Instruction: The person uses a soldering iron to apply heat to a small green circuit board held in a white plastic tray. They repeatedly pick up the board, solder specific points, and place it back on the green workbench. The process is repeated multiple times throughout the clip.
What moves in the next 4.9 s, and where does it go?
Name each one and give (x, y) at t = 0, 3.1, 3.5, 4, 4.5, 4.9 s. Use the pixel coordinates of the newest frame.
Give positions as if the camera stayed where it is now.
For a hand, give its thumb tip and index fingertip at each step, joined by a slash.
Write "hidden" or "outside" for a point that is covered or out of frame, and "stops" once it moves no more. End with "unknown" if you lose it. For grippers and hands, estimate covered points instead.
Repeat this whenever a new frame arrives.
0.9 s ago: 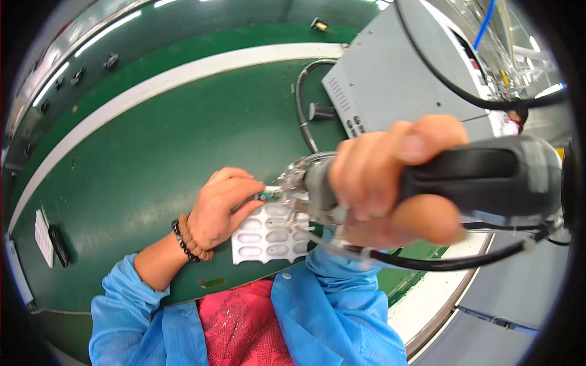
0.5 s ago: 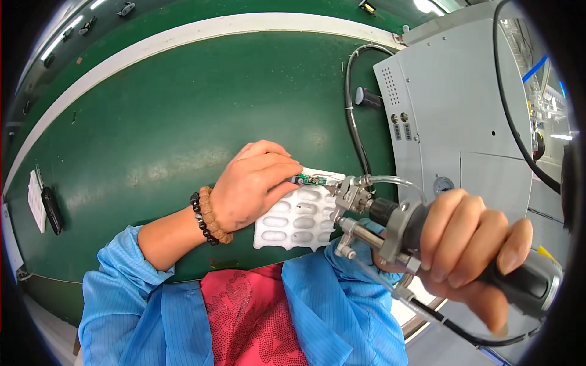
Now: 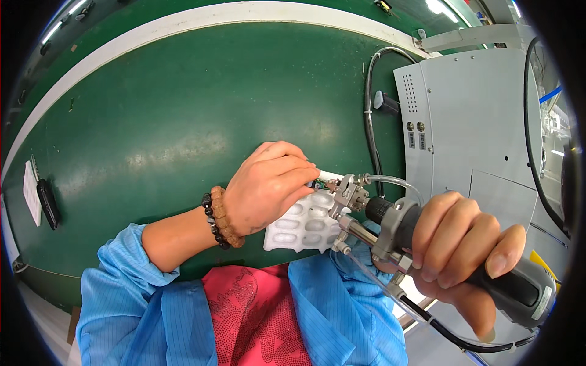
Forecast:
gray electric screwdriver with metal feeder head: (444, 245) (468, 303) (475, 308) (479, 301) (462, 296) (459, 304)
small green circuit board module: (383, 5) (383, 5) (383, 5) outside (316, 150) (321, 180)
right hand: (466, 346)/(497, 265) (459, 358)/(481, 309) (460, 359)/(477, 316) (469, 353)/(481, 312) (458, 357)/(484, 314) (457, 363)/(485, 318)

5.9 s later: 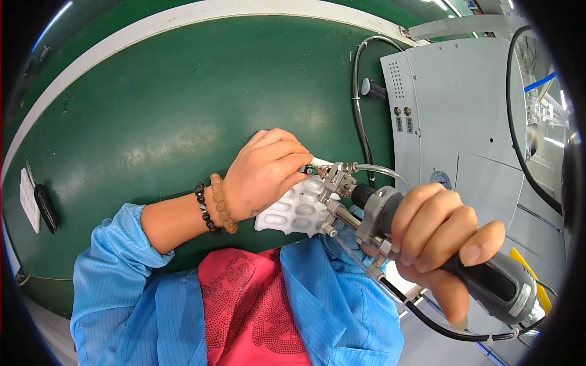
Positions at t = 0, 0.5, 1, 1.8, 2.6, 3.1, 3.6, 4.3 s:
gray electric screwdriver with metal feeder head: (430, 238) (427, 211) (455, 275) (462, 263) (459, 268) (455, 255) (435, 225) (425, 218)
small green circuit board module: (313, 170) (308, 166) (315, 171) outside stops
small green circuit board module: outside outside outside outside (337, 166) (315, 158) (303, 154) (289, 158)
left hand: (300, 179)/(308, 159) (299, 178)/(307, 160) (299, 178)/(301, 160) outside (294, 164)/(311, 140) (287, 167)/(296, 145) (287, 169)/(295, 148) (285, 172)/(293, 152)
right hand: (444, 332)/(470, 259) (450, 318)/(468, 221) (462, 335)/(481, 291) (452, 326)/(473, 275) (446, 339)/(477, 285) (448, 337)/(480, 272) (453, 333)/(485, 247) (454, 340)/(488, 240)

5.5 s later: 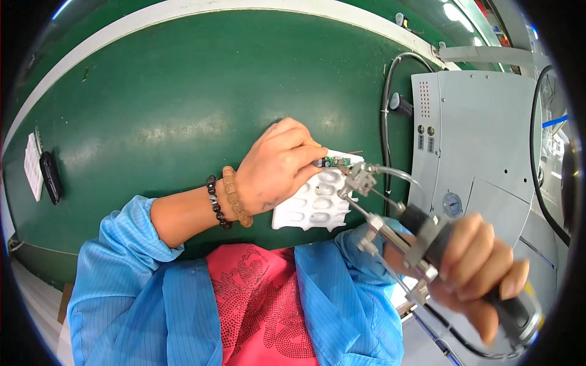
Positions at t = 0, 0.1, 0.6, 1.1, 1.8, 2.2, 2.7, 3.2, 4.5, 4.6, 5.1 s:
gray electric screwdriver with metal feeder head: (462, 262) (467, 274) (453, 288) (464, 284) (464, 274) (461, 284) (466, 293) (472, 282) (467, 290) (467, 290) (453, 262)
white plastic tray with oval pockets: (315, 192) (315, 192) (315, 192) (318, 190) (316, 187) (317, 186) (319, 192) (332, 204) stops
small green circuit board module: (332, 162) (335, 162) (305, 81) hidden hidden hidden hidden hidden hidden hidden hidden
small green circuit board module: (401, 20) (401, 20) (401, 20) (401, 20) (401, 20) (401, 20) (401, 20) (401, 20) (344, 176) (343, 176) (339, 183)
left hand: (314, 171)/(324, 153) (316, 170)/(325, 152) (296, 96)/(291, 77) (308, 212)/(327, 190) (304, 194)/(319, 182) (303, 193)/(317, 185) (303, 193)/(317, 183) outside (304, 160)/(315, 143) (305, 162)/(316, 146) (313, 183)/(327, 169)
right hand: (472, 346)/(501, 287) (471, 354)/(496, 307) (450, 344)/(471, 298) (460, 327)/(478, 282) (462, 318)/(483, 264) (461, 325)/(479, 265) (460, 327)/(480, 278) (458, 323)/(481, 282) (457, 339)/(482, 291) (460, 341)/(485, 291) (459, 333)/(485, 270)

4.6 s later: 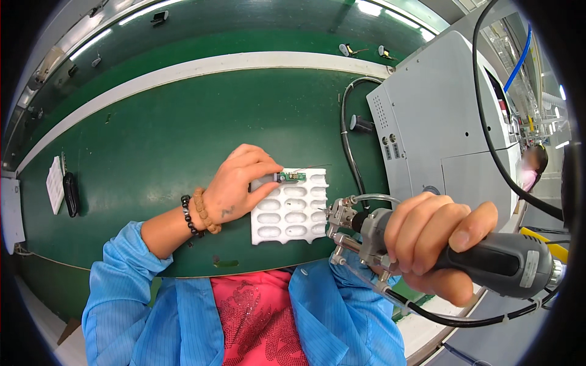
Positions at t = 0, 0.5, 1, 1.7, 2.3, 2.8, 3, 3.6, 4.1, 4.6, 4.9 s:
gray electric screwdriver with metal feeder head: (436, 243) (388, 207) (372, 187) (456, 255) (450, 243) (445, 232) (441, 222) (445, 222) (436, 245) (400, 220) (381, 204)
small green circuit board module: (288, 178) (291, 188) (291, 189) (297, 195) (260, 95) (239, 27) (222, 19) stops
small green circuit board module: (345, 49) (345, 49) (345, 49) (345, 49) (345, 49) (345, 49) (345, 49) (305, 36) (300, 190) (306, 196) (302, 198)
left hand: (274, 186)/(279, 169) (285, 205)/(292, 188) (284, 208)/(292, 192) (288, 202)/(291, 187) (246, 110)/(249, 103) (233, 30)/(228, 24) (271, 35)/(272, 23) (301, 43)/(296, 37) (283, 197)/(288, 181) (289, 206)/(293, 187) (288, 206)/(292, 188)
right hand: (459, 319)/(465, 238) (434, 295)/(427, 193) (375, 271)/(385, 179) (461, 301)/(468, 238) (442, 291)/(453, 230) (441, 289)/(450, 227) (440, 284)/(449, 223) (447, 289)/(456, 222) (460, 323)/(467, 244) (436, 312)/(434, 214) (422, 299)/(414, 198)

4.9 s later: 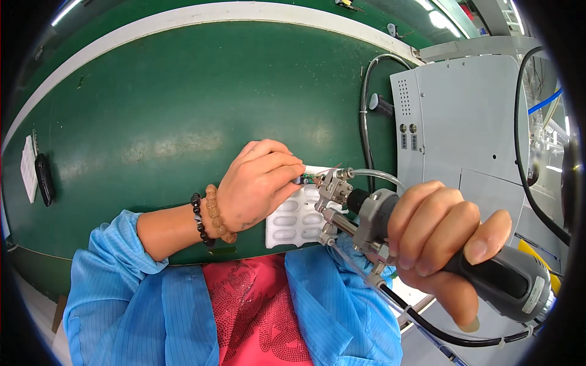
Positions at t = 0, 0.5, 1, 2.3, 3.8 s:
gray electric screwdriver with metal feeder head: (436, 240) (435, 226) (475, 289) (469, 270) (447, 200)
small green circuit board module: (309, 179) (304, 179) (322, 174) hidden hidden
small green circuit board module: (345, 3) (345, 3) (345, 3) (331, 92) (303, 155)
left hand: (294, 189)/(301, 170) (294, 190)/(303, 171) (294, 178)/(301, 157) (318, 96)/(322, 79) (287, 169)/(299, 148)
right hand: (453, 337)/(478, 251) (447, 332)/(469, 224) (471, 347)/(494, 295) (462, 335)/(487, 275) (472, 320)/(495, 200)

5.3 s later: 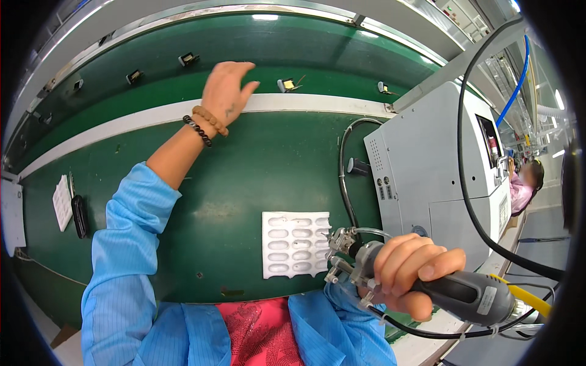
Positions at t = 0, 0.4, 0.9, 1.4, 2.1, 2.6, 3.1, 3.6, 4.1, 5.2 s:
gray electric screwdriver with metal feeder head: (419, 276) (420, 266) (415, 265) (378, 252) (339, 242) (362, 251) (354, 250) (333, 248) (414, 286) (420, 267)
small green circuit board module: (287, 85) (287, 77) (298, 197) (301, 222) (291, 224) (292, 224) (294, 223) (294, 226) (297, 224) (199, 73)
small green circuit board module: (383, 88) (383, 88) (383, 88) (383, 88) (383, 88) (383, 88) (383, 88) (383, 88) (383, 88) (323, 123)
left hand: (257, 87)/(255, 71) (284, 84)/(282, 74) (285, 209)/(288, 193) (288, 230)/(293, 215) (286, 234)/(290, 218) unknown
right hand: (415, 325)/(428, 273) (412, 318)/(425, 268) (426, 323)/(439, 263) (397, 321)/(402, 250) (358, 315)/(362, 235) (391, 319)/(388, 247) (381, 318)/(379, 248) (351, 309)/(358, 240) (434, 348)/(445, 293) (433, 323)/(443, 276)

